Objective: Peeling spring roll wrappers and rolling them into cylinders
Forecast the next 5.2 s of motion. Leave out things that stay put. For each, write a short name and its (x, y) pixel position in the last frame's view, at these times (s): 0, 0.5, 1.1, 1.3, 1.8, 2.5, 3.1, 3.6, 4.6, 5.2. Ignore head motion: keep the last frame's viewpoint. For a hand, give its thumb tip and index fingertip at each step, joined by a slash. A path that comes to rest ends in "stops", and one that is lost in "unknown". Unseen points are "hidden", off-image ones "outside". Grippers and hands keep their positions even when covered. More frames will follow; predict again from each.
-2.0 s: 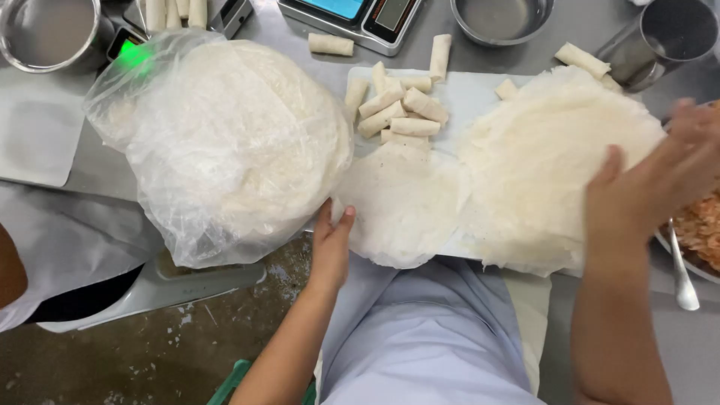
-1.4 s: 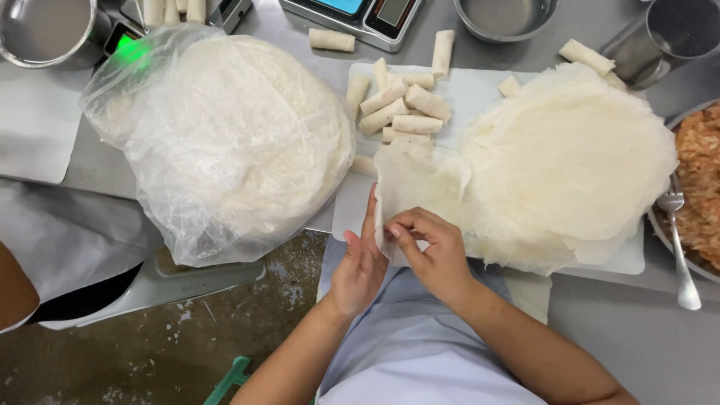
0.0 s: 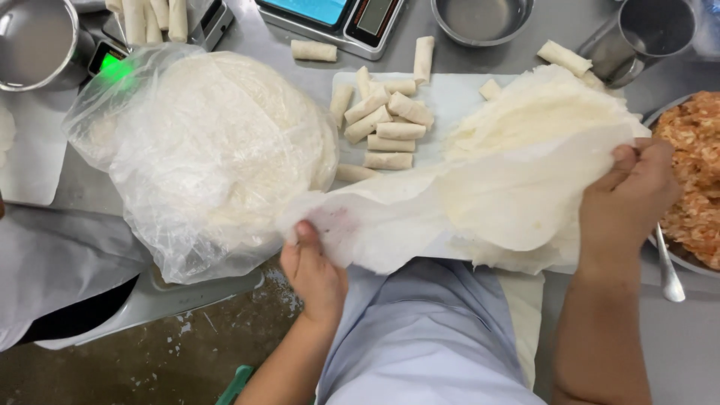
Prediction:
stack of peeled wrappers: (540, 129) (540, 129) (540, 129) (540, 129) (540, 129) (580, 158) (354, 119) (196, 156) (203, 154) (203, 154)
thin round wrapper: (534, 189) (587, 164) hidden hidden hidden hidden hidden hidden hidden hidden
thin round wrapper: (371, 225) (520, 174) (548, 167) (574, 111) outside (553, 155) hidden hidden hidden hidden
spring roll wrapper: hidden hidden hidden hidden hidden hidden hidden hidden (11, 192) (475, 199)
left hand: (301, 227)/(311, 214) (481, 122)/(502, 128) (534, 198)/(556, 181) (532, 131)/(513, 132) (501, 18)/outside (566, 183)/(578, 132) (256, 119)/(269, 59) (96, 172)/outside outside (409, 233)/(404, 178)
right hand: (637, 160)/(632, 150) (628, 197)/(640, 214) (530, 255)/(568, 263) (561, 247)/(568, 258) (636, 141)/(644, 123) (588, 205)/(577, 189) (414, 141)/(437, 88) (244, 137)/(266, 64) (287, 215)/(278, 168) (526, 182)/(528, 167)

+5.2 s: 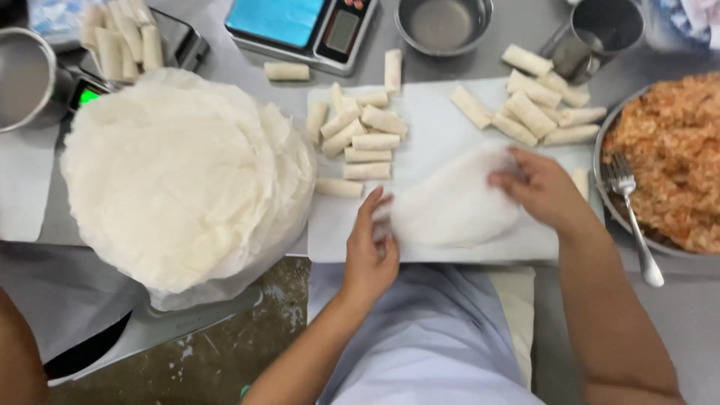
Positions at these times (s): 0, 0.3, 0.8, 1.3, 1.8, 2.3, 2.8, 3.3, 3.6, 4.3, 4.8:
metal fork: (633, 219) (633, 219) (633, 219) (633, 213) (638, 186) (633, 201) (527, 212) (635, 209) stops
spring roll wrapper: (452, 202) (444, 188) (485, 191) (467, 193) (463, 196) (463, 196) (463, 196) (465, 178) (472, 188) (475, 195) (459, 186)
left hand: (389, 241)/(378, 188) (463, 262)/(469, 244) (447, 207)/(446, 192) (467, 256)/(477, 246) (470, 268)/(477, 253) (456, 254)/(470, 242) (448, 234)/(446, 236) (450, 214)/(463, 201) (438, 201)/(453, 191) (448, 209)/(458, 201) (429, 204)/(438, 195)
right hand: (498, 182)/(499, 168) (464, 177)/(466, 170) (514, 188)/(512, 187) (656, 276)/(664, 245) (655, 274)/(653, 215) (650, 265)/(627, 238) (590, 278)/(555, 229) (459, 216)/(465, 191) (490, 203)/(519, 198) (495, 210)/(512, 217) (463, 213)/(461, 201)

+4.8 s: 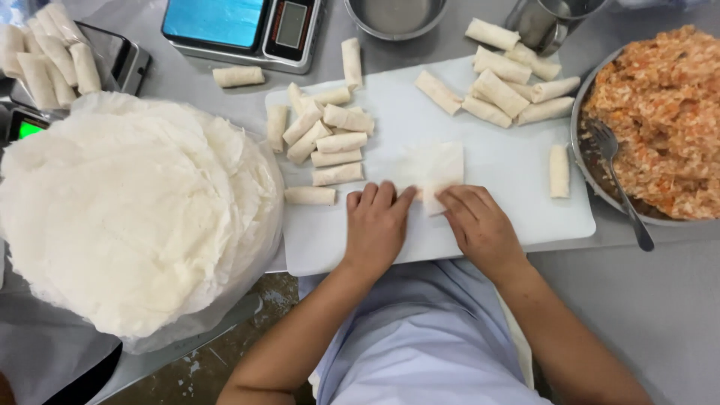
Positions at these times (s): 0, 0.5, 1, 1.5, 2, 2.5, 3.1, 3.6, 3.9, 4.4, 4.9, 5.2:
spring roll wrapper: (434, 180) (437, 177) (435, 174) (435, 179) (438, 169) (436, 162) (434, 152) (448, 184) (523, 146) stops
spring roll wrapper: hidden hidden hidden hidden hidden hidden hidden hidden hidden (153, 236) (108, 219) (345, 188)
left hand: (405, 203)/(413, 192) (448, 235)/(444, 195) (448, 240)/(448, 195) (452, 244)/(449, 197) (421, 181)/(432, 167) (418, 178)/(425, 171) (409, 164)/(426, 149) (423, 185)/(436, 169) (366, 232)/(371, 209) (97, 240)/(96, 244) (47, 283)/(39, 281) (284, 230)/(283, 210)
right hand: (441, 208)/(437, 196) (440, 97)/(440, 102) (454, 153)/(435, 130) (425, 189)/(413, 146) (455, 176)/(454, 171) (452, 170)/(447, 169) (448, 159)/(442, 153) (466, 186)/(463, 173) (514, 159)/(537, 134) (236, 247)/(193, 208) (163, 237)/(127, 171) (392, 155)/(396, 140)

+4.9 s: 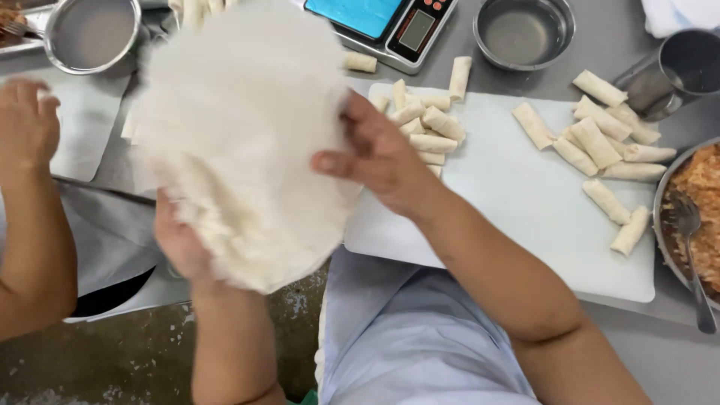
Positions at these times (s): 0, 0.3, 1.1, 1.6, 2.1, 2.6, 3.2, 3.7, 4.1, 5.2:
metal fork: (692, 261) (692, 261) (692, 261) outside (700, 286) (670, 260) (682, 234) (690, 262) stops
spring roll wrapper: (248, 141) (438, 180) (510, 201) (534, 200) (542, 209) (526, 216) (531, 200) (524, 206) (505, 193) (516, 191)
spring roll wrapper: hidden (376, 213) (358, 148) (373, 192) stops
left hand: (162, 182)/(163, 177) (371, 202)/(370, 185) (340, 152)/(343, 115) (520, 283)/(507, 269) (516, 270)/(530, 264) (469, 259)/(489, 254) (490, 210)/(517, 191) (493, 230)/(509, 222) (467, 222)/(481, 210) (504, 262)/(514, 213)
right hand: (315, 164)/(301, 102) (491, 164)/(496, 152) (544, 196)/(564, 182) outside outside/(709, 311) (690, 300)/(690, 327) (646, 269)/(679, 245) (541, 237)/(570, 270) (496, 242)/(496, 213) (512, 206)/(539, 153)

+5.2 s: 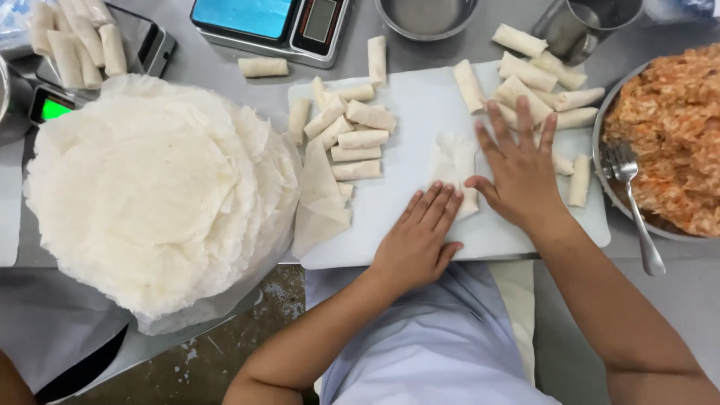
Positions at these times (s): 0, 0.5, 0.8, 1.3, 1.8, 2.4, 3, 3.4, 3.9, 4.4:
spring roll wrapper: (454, 174) (455, 166) (456, 165) (460, 151) (466, 176) (597, 83) stops
spring roll wrapper: (318, 202) (318, 202) (318, 202) (318, 202) (318, 202) (308, 189) (458, 195) (467, 201) (472, 228) (512, 211)
left hand: (462, 245)/(460, 194) (436, 191)/(448, 171) (438, 175)/(444, 164) (437, 165)/(443, 146) (445, 188)/(459, 154) (332, 205)/(343, 203) (403, 207)/(414, 174) (405, 221)/(403, 166) (445, 235)/(454, 219) (438, 219)/(436, 201)
right hand: (458, 187)/(476, 125) (465, 196)/(467, 182) (468, 173)/(467, 166) (470, 165)/(474, 146) (469, 194)/(470, 161) (478, 145)/(503, 99) (503, 175)/(515, 171) (515, 152)/(536, 133) (490, 257)/(490, 203) (598, 173)/(603, 166)

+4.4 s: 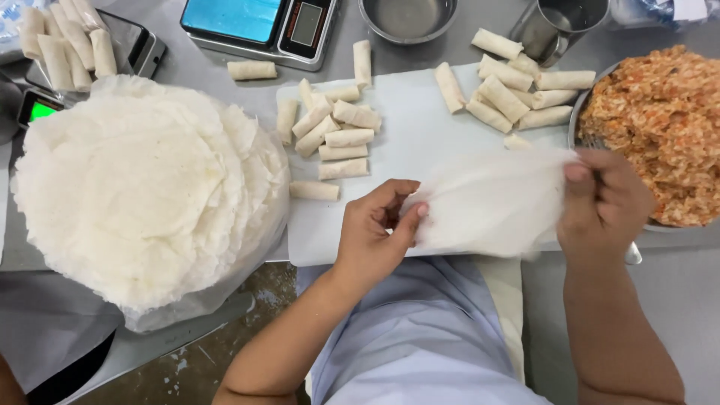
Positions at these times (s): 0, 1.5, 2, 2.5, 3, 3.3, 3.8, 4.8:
metal fork: (599, 146) (646, 181) (624, 187) (487, 214) (609, 194) stops
spring roll wrapper: (493, 202) (448, 197) (447, 197) (447, 197) (446, 175) (448, 184) (436, 175) (444, 154)
left hand: (421, 211)/(419, 194) (431, 260)/(450, 244) (430, 257)/(450, 245) (431, 254)/(445, 248) (450, 217)/(466, 202) (444, 231)/(460, 222) (443, 218)/(446, 203) (430, 188)/(443, 175)
right hand: (570, 164)/(576, 157) (656, 247)/(655, 199) (629, 250)/(630, 206) (550, 243)/(511, 223) (457, 217)/(460, 189) (463, 229)/(471, 217) (448, 212)/(453, 215) (454, 188)/(452, 172)

